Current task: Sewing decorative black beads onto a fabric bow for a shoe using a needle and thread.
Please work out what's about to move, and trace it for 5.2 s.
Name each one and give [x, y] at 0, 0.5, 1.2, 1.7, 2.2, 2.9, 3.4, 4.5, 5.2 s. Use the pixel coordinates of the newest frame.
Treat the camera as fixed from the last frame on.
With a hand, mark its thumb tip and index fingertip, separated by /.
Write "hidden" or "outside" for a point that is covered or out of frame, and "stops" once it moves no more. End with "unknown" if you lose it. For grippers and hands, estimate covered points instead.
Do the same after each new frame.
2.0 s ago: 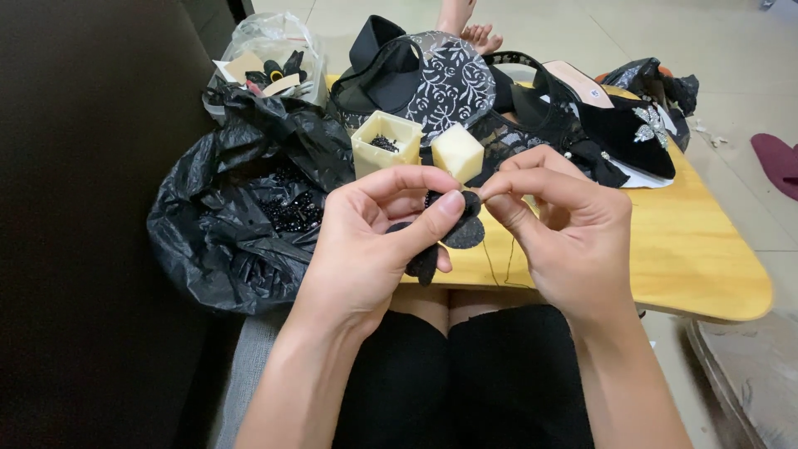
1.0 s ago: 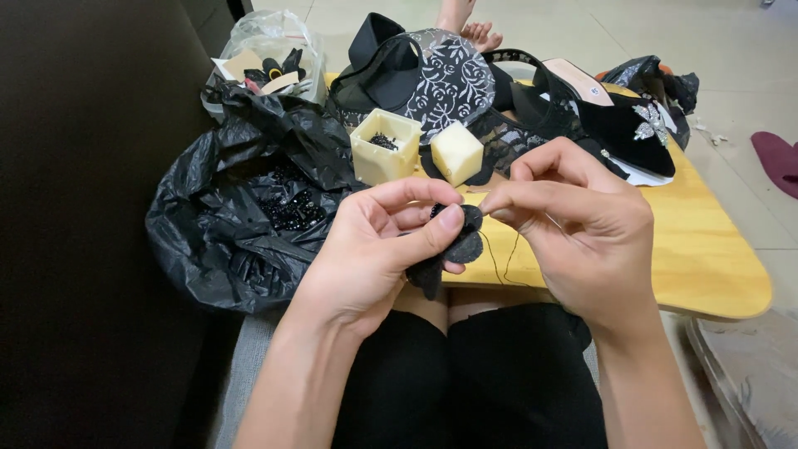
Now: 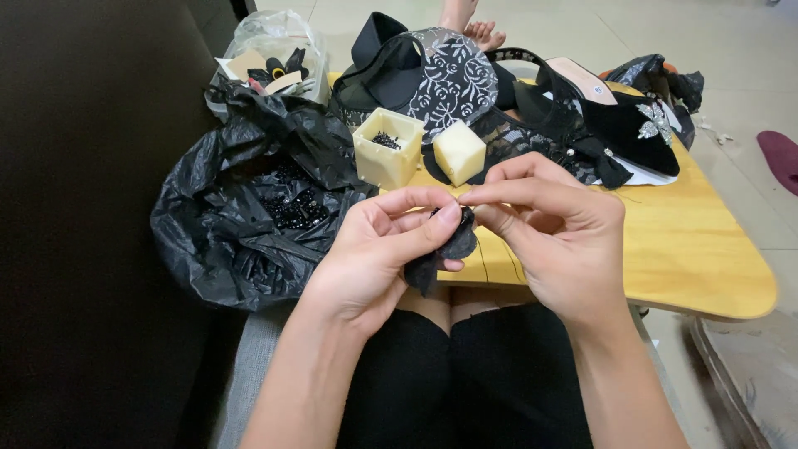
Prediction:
black beaded lace bow: [441, 246] [428, 246] [289, 189] [277, 181] [419, 201] [423, 214] [424, 233] stops
sewing needle with black thread: [466, 207] hidden hidden hidden hidden [446, 186] [440, 186] [433, 179] [428, 178]
left hand: [447, 217]/[453, 205] [436, 221]/[446, 206] [283, 165]/[271, 164] [265, 154]/[244, 135] [405, 186]/[385, 145] [449, 205]/[439, 179] [425, 189]/[428, 180] [415, 174]/[417, 174] [430, 196]/[418, 171]
right hand: [472, 212]/[469, 191] [447, 243]/[449, 214] [568, 166]/[561, 177] [566, 187]/[568, 176] [436, 200]/[434, 202] [466, 202]/[453, 200] [455, 207]/[447, 191] [444, 222]/[446, 183] [446, 218]/[443, 186]

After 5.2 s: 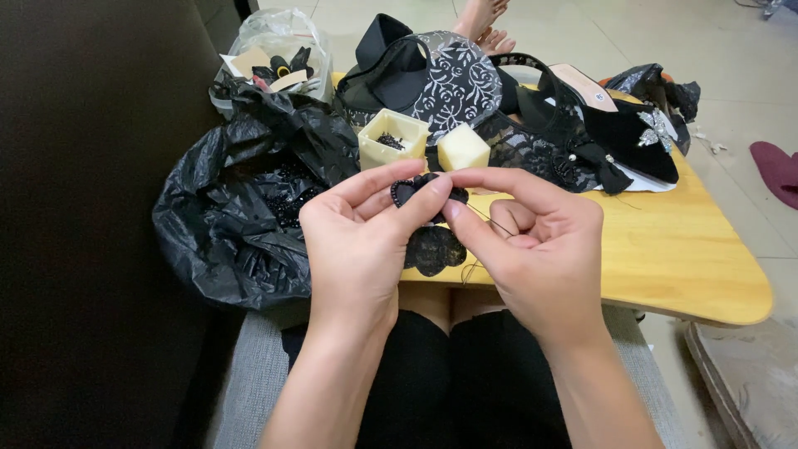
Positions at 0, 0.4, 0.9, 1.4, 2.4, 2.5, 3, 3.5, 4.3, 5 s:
black beaded lace bow: [429, 226] [426, 222] [428, 222] [425, 221] [452, 229] [466, 237] [479, 243] [459, 234] [224, 201] [346, 179]
sewing needle with black thread: [436, 175] [438, 176] [434, 171] [438, 172] [459, 182] [475, 188] [493, 193] [496, 195] [652, 164] [539, 168]
left hand: [438, 193]/[426, 169] [433, 188]/[417, 162] [399, 161]/[425, 167] [407, 171]/[419, 164] [427, 184]/[433, 170] [428, 170]/[458, 191] [462, 201]/[472, 207] [448, 199]/[457, 196] [197, 181]/[190, 174] [318, 157]/[321, 146]
right hand: [453, 215]/[452, 184] [460, 205]/[464, 191] [461, 203]/[452, 179] [461, 210]/[457, 182] [488, 196]/[485, 196] [497, 200]/[496, 202] [509, 207]/[508, 209] [505, 209]/[501, 218] [676, 156]/[664, 173] [468, 193]/[448, 188]

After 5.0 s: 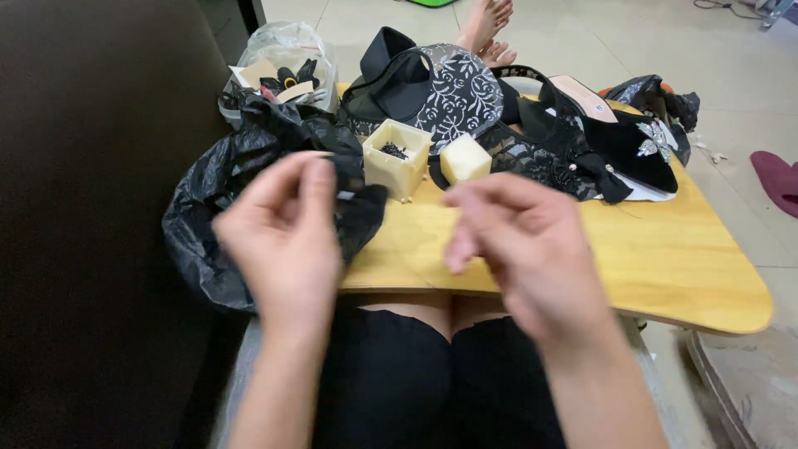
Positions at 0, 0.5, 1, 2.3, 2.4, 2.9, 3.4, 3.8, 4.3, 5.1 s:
black beaded lace bow: [349, 190] [433, 186] [436, 186] [442, 190] [442, 190] [444, 193] [444, 191] [445, 189] [450, 199] [459, 228]
sewing needle with black thread: [535, 178] [440, 183] [441, 183] [450, 182] [450, 183] [449, 185] [448, 185] [450, 192] hidden hidden
left hand: [322, 169]/[325, 159] [423, 184]/[420, 163] [425, 186]/[423, 165] [420, 181]/[427, 167] [420, 181]/[428, 168] [422, 184]/[427, 171] [427, 185]/[430, 173] [437, 194]/[437, 175] [448, 204]/[463, 188] [435, 194]/[458, 180]
right hand: [467, 203]/[447, 198] [453, 209]/[444, 218] [455, 208]/[446, 219] [476, 196]/[459, 208] [477, 195]/[459, 209] [474, 200]/[463, 215] [471, 201]/[457, 216] [466, 204]/[455, 215] [471, 193]/[469, 177] [565, 158]/[549, 164]

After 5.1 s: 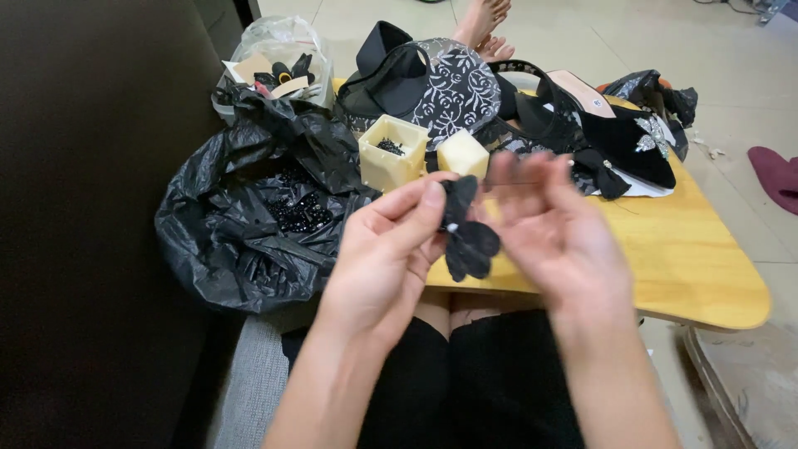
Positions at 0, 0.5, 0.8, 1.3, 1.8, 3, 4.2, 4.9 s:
black beaded lace bow: [458, 228] [372, 219] [318, 215] [318, 232] [297, 201] [433, 221] [446, 229] [464, 243]
sewing needle with black thread: hidden [612, 177] [624, 191] [631, 195] [637, 200] [467, 185] [476, 193] hidden
left hand: [434, 194]/[457, 179] [351, 187]/[376, 172] [299, 181]/[320, 168] [309, 198]/[324, 171] [313, 203]/[295, 166] [443, 215]/[440, 188] [444, 219]/[447, 211] [460, 208]/[460, 203]
right hand: [566, 157]/[550, 163] [608, 190]/[611, 199] [621, 197]/[627, 207] [630, 199]/[636, 209] [635, 202]/[642, 214] [456, 212]/[467, 182] [488, 210]/[485, 191] [483, 215]/[480, 194]

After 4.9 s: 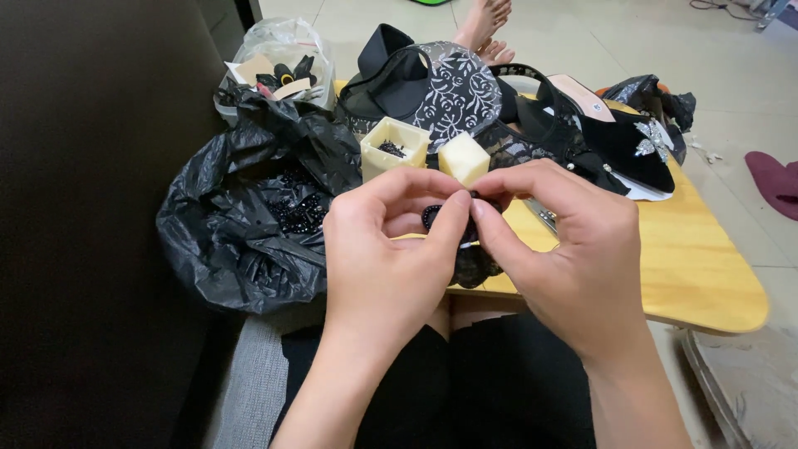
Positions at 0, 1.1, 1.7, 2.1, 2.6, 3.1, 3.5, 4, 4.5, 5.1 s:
black beaded lace bow: [463, 241] [468, 241] [470, 233] [462, 232] [463, 237] [475, 240] [483, 232] [491, 242] [468, 241] [432, 231]
sewing needle with black thread: hidden hidden [496, 183] [496, 195] [496, 209] [510, 201] [502, 181] [495, 188] [495, 198] [503, 190]
left hand: [460, 206]/[460, 201] [450, 192]/[457, 188] [457, 199]/[462, 176] [449, 195]/[453, 175] [449, 201]/[454, 182] [453, 205]/[456, 185] [468, 216]/[456, 171] [493, 213]/[475, 196] [452, 203]/[454, 192] [410, 193]/[423, 182]
right hand: [482, 213]/[480, 192] [480, 225]/[483, 187] [510, 197]/[499, 198] [486, 236]/[478, 225] [500, 225]/[503, 224] [514, 217]/[521, 213] [507, 195]/[503, 188] [506, 195]/[503, 188] [503, 211]/[500, 207] [512, 190]/[503, 191]

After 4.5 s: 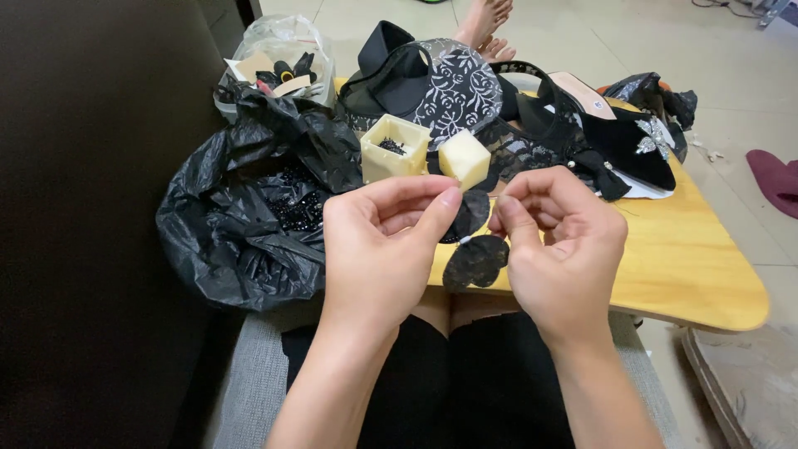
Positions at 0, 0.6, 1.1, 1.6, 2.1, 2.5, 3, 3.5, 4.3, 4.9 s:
black beaded lace bow: [468, 239] [431, 229] [428, 245] [428, 259] [389, 234] [269, 193] [244, 189] [236, 179] [462, 243] [461, 246]
sewing needle with black thread: [495, 197] [503, 189] [479, 206] [458, 220] [485, 224] [561, 203] [643, 180] [653, 187] [643, 193] [630, 192]
left hand: [452, 202]/[454, 190] [410, 191]/[423, 180] [417, 205]/[438, 197] [424, 222]/[440, 217] [379, 200]/[390, 181] [241, 158]/[257, 143] [210, 170]/[220, 161] [200, 150]/[211, 145] [468, 246]/[450, 195] [471, 249]/[446, 195]
right hand: [503, 210]/[500, 205] [512, 189]/[503, 189] [509, 181]/[475, 164] [477, 225]/[493, 245] [496, 220]/[480, 225] [589, 224]/[574, 235] [661, 174]/[648, 188] [699, 174]/[667, 188] [672, 181]/[641, 200] [644, 185]/[621, 205]

